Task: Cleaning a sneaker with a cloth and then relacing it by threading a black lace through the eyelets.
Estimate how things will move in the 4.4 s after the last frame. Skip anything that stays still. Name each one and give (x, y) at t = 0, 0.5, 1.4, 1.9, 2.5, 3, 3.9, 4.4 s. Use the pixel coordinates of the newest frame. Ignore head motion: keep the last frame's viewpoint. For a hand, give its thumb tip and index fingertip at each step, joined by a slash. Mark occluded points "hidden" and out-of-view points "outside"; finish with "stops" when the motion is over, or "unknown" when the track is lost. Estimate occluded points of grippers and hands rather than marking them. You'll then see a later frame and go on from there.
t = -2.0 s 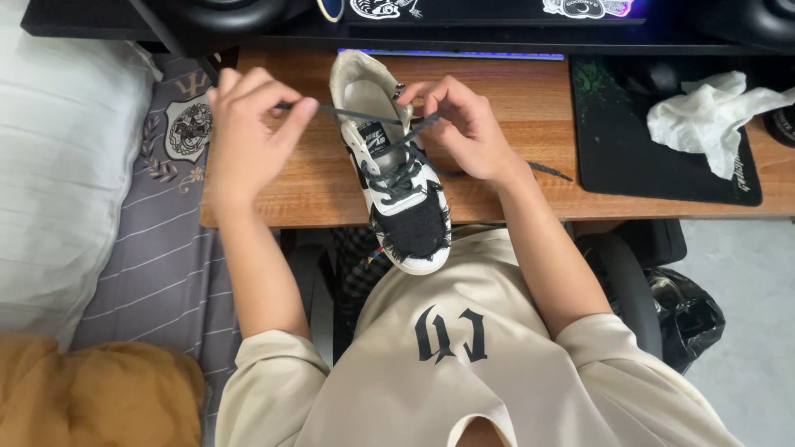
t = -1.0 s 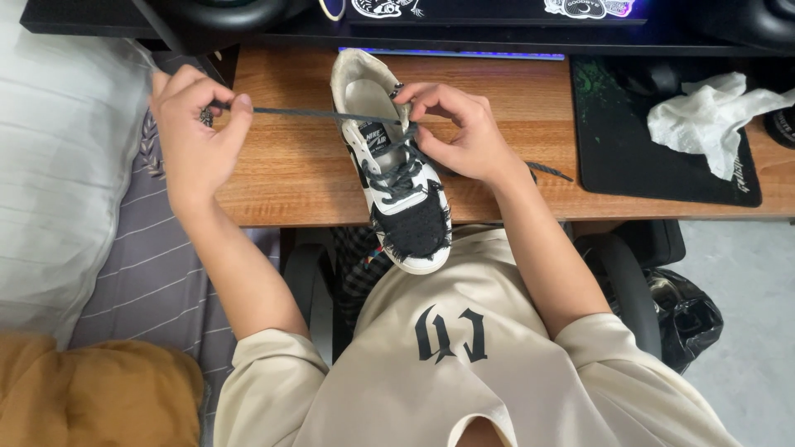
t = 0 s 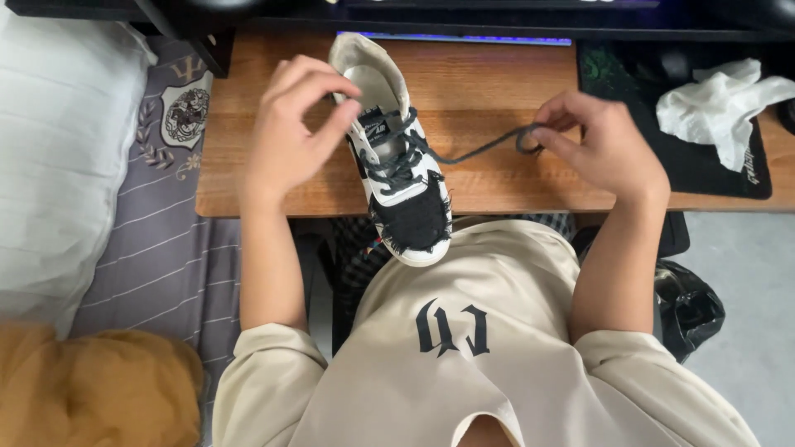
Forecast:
black shoelace: (404, 144) (425, 143) (419, 142) (418, 141) (415, 151) (390, 150) (349, 146) (361, 157)
left hand: (363, 106)/(362, 102) (419, 123)/(399, 131) (420, 130)/(401, 139) (414, 121)/(395, 130) (423, 171)/(400, 171) (374, 153)/(367, 143) (335, 114)/(318, 110) (339, 131)/(339, 128)
right hand: (539, 129)/(543, 122) (448, 111)/(419, 83) (398, 103)/(389, 102) (405, 98)/(391, 74) (442, 184)/(411, 100) (418, 179)/(398, 106) (355, 140)/(359, 121) (369, 124)/(369, 118)

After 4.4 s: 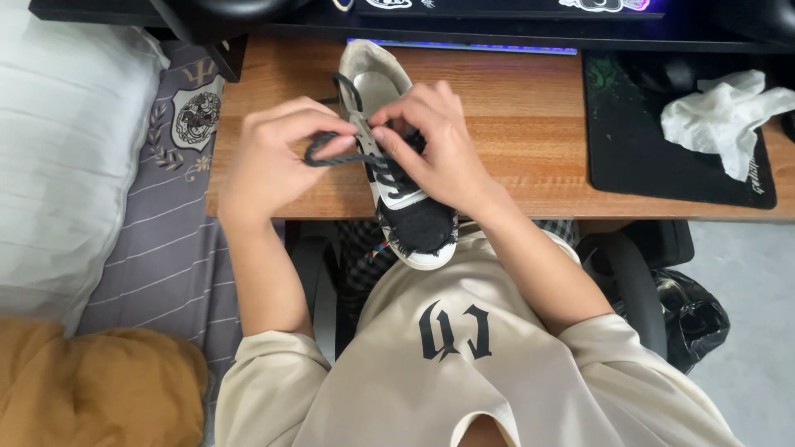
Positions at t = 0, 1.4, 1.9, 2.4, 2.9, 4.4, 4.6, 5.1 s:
black shoelace: (370, 158) (372, 150) (371, 155) (371, 154) (379, 147) (395, 142) (386, 142) (395, 138)
left hand: (349, 132)/(350, 129) (362, 148)/(353, 135) (347, 150)/(347, 149) (349, 143)/(352, 145) (373, 140)/(370, 133) (365, 123)/(359, 123) (365, 124)/(358, 123) (372, 143)/(363, 122)
right hand: (378, 126)/(379, 120) (373, 135)/(366, 121) (371, 135)/(368, 127) (372, 134)/(369, 123) (377, 132)/(383, 128) (418, 122)/(414, 94) (389, 136)/(394, 127) (441, 79)/(438, 84)

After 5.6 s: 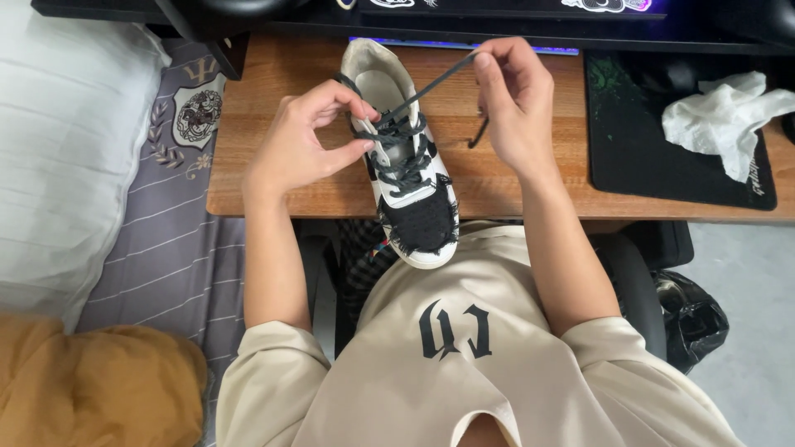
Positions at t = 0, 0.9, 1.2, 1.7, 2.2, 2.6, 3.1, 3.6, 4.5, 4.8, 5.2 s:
black shoelace: (393, 134) (394, 133) (399, 133) (396, 129) (414, 155) (417, 136) (417, 136) (416, 136) (407, 129) stops
left hand: (374, 145)/(362, 119) (336, 114)/(353, 107) (335, 104)/(345, 65) (311, 72)/(314, 60) (400, 149)/(407, 132) (399, 145)/(401, 125) (431, 154)/(420, 115) (419, 140)/(422, 123) (400, 140)/(389, 137) (383, 143)/(369, 145) (373, 133)/(346, 174)
right hand: (486, 56)/(479, 61) (491, 56)/(488, 78) (459, 129)/(469, 133) (515, 118)/(518, 127) (433, 161)/(424, 153) (441, 123)/(439, 133) (434, 112)/(436, 125) (435, 113)/(430, 123) (444, 117)/(440, 130) (443, 115)/(439, 130) (438, 118)/(436, 135)

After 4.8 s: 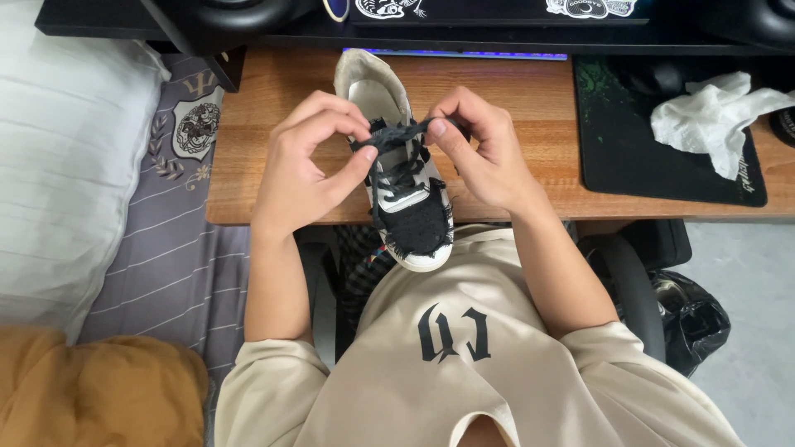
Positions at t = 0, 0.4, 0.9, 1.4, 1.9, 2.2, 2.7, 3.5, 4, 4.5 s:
black shoelace: (395, 135) (396, 137) (393, 131) (388, 125) (387, 130) (399, 140) (404, 142) (406, 141) (410, 141) (422, 130)
left hand: (375, 147)/(362, 150) (365, 138)/(341, 179) (335, 136)/(331, 146) (278, 135)/(284, 145) (294, 144)/(305, 152) (361, 157)/(368, 152) (394, 154)/(395, 143) (411, 155)/(415, 166) (408, 141)/(406, 145) (412, 144)/(416, 150)
right hand: (434, 120)/(430, 134) (429, 122)/(427, 139) (453, 106)/(452, 125) (458, 107)/(455, 120) (470, 108)/(455, 120) (462, 127)/(441, 138) (431, 144)/(422, 133) (419, 138)/(412, 114) (417, 129)/(404, 130) (426, 113)/(417, 115)

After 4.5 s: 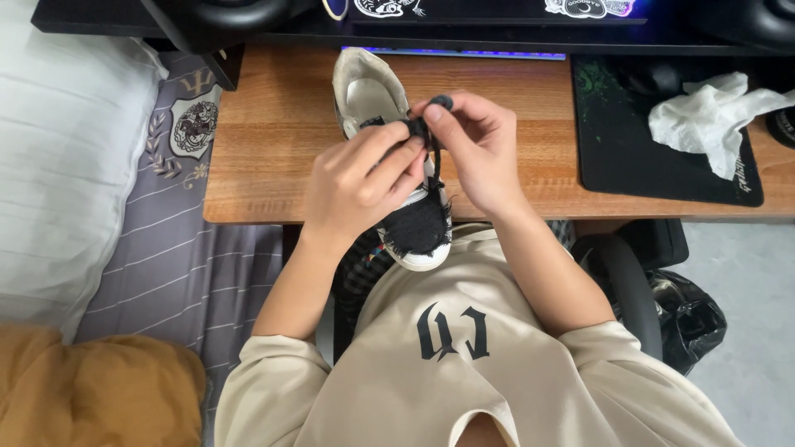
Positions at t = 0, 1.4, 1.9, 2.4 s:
black shoelace: (420, 129) (397, 132) (390, 114) (387, 112)
left hand: (411, 143)/(415, 149) (393, 141)/(390, 114) (319, 95)/(297, 79) (313, 93)/(297, 76)
right hand: (424, 112)/(416, 114) (417, 131)/(410, 117) (439, 104)/(439, 120) (441, 101)/(443, 114)

